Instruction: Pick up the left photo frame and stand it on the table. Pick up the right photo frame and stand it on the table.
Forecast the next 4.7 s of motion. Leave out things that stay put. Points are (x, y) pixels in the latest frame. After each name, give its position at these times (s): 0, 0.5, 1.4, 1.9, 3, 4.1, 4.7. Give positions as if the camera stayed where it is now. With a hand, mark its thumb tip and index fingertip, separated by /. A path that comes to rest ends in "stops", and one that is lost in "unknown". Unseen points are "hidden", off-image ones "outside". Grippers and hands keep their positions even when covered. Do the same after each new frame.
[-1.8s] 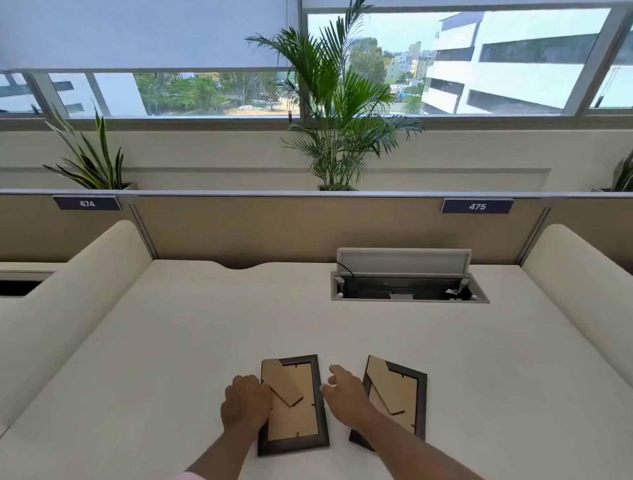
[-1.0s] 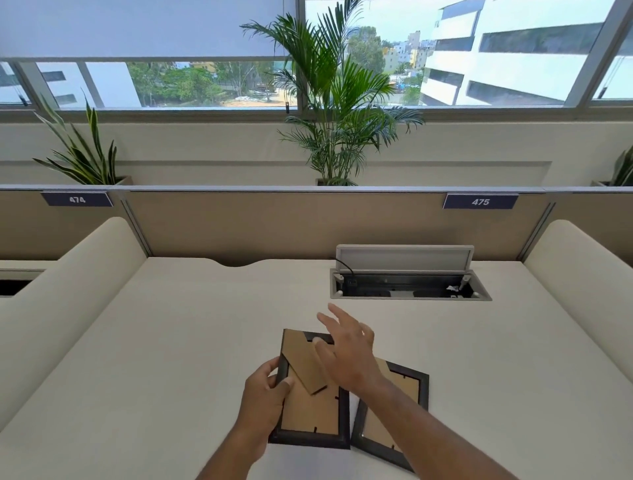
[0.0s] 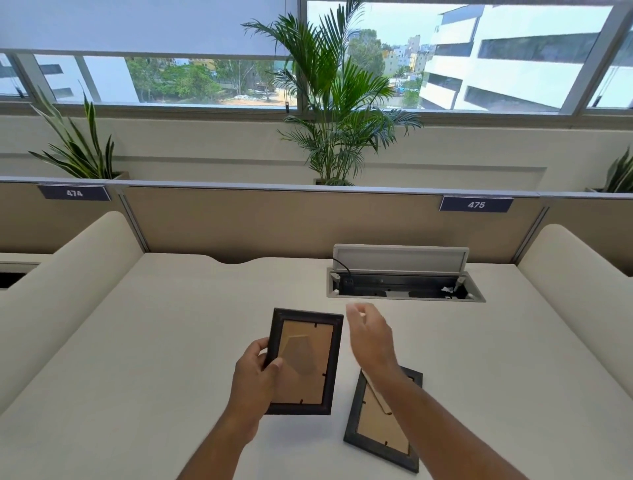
brown photo frame with colorful balls picture: (303, 361) (312, 345) (307, 330) (292, 336) (275, 336) stops
left hand: (276, 357)/(280, 340) (286, 345)/(290, 328) (265, 334)/(281, 337) (259, 352)/(262, 341) (245, 351)/(248, 341) (322, 388)/(317, 379) (360, 409)/(356, 402)
right hand: (351, 304)/(346, 307) (348, 318)/(341, 341) (339, 340)/(335, 329) (321, 351)/(311, 337) (296, 365)/(294, 329) (406, 381)/(405, 372) (416, 412)/(421, 416)

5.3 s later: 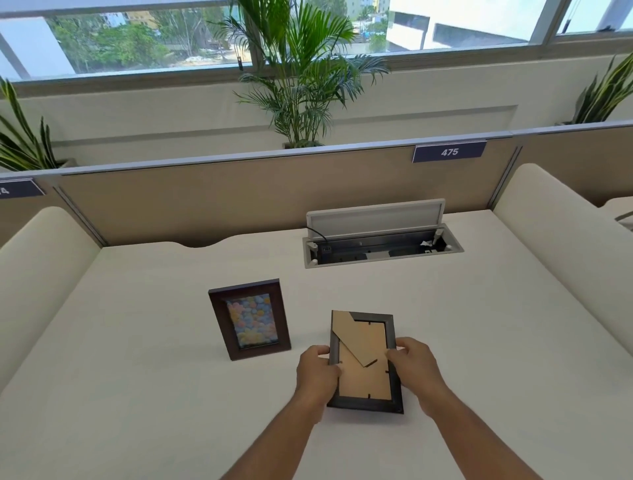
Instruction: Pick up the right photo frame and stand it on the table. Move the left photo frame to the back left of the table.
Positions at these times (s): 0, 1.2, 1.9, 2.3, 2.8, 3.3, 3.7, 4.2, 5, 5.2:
black photo frame with green birthday picture: (364, 360) (351, 360) (364, 335) (365, 330) (361, 317) (360, 303) (356, 299) (355, 301) (357, 295) (357, 295)
left hand: (337, 367)/(335, 352) (324, 361)/(329, 342) (332, 352)/(341, 326) (323, 345)/(333, 328) (327, 340)/(331, 325) (322, 321)/(330, 309) (319, 318)/(323, 306) (322, 320)/(324, 309) (308, 365)/(304, 346) (292, 377)/(288, 361)
right hand: (392, 355)/(386, 355) (357, 317)/(339, 311) (413, 290)/(386, 326) (393, 321)/(381, 314) (392, 337)/(384, 317) (384, 329)/(376, 298) (376, 322)/(374, 293) (374, 326)/(375, 297) (373, 355)/(394, 335) (357, 370)/(377, 354)

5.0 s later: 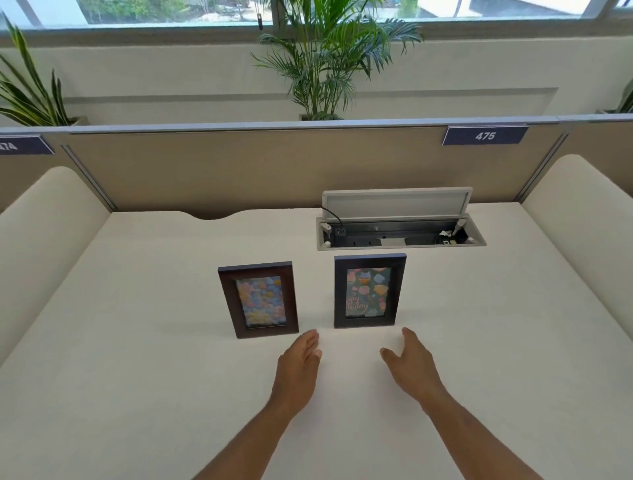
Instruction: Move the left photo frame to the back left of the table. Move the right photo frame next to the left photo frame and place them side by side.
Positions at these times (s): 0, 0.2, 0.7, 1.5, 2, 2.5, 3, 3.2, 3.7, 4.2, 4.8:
brown photo frame with colorful balls picture: (261, 300) (261, 300) (261, 300) (240, 284) (179, 250) (158, 234) stops
left hand: (315, 351)/(312, 331) (298, 362)/(295, 344) (229, 351)/(220, 335) (223, 338)/(220, 297) (173, 294)/(160, 268) (156, 277)/(143, 252) (159, 277)/(136, 258) (162, 280)/(135, 262) (183, 294)/(151, 283) (234, 316)/(211, 298) (311, 324)/(294, 298)
right hand: (384, 347)/(406, 328) (366, 361)/(388, 346) (291, 353)/(309, 326) (265, 322)/(263, 289) (203, 286)/(210, 253) (185, 263)/(198, 233) (182, 265)/(193, 231) (189, 265)/(200, 238) (210, 277)/(227, 252) (257, 313)/(264, 284) (357, 326)/(365, 305)

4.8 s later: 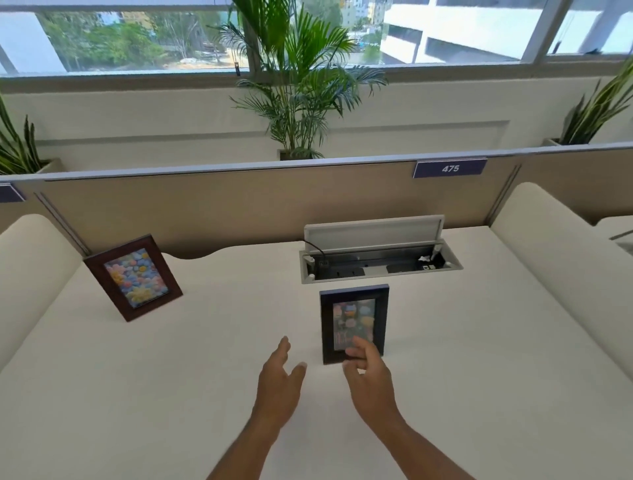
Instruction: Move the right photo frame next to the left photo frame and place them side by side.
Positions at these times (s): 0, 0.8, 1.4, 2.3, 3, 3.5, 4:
black photo frame with green birthday picture: (354, 324) (354, 324) (314, 306) (215, 260) (203, 251) stops
left hand: (300, 363)/(282, 337) (336, 367)/(326, 335) (301, 349)/(280, 318) (216, 295)/(193, 279) (207, 292)/(177, 274) (212, 295)/(177, 271) (210, 297)/(181, 279)
right hand: (347, 361)/(353, 338) (373, 357)/(385, 334) (330, 341)/(335, 313) (230, 280)/(232, 261) (228, 274)/(223, 253) (229, 275)/(223, 251) (228, 275)/(236, 250)

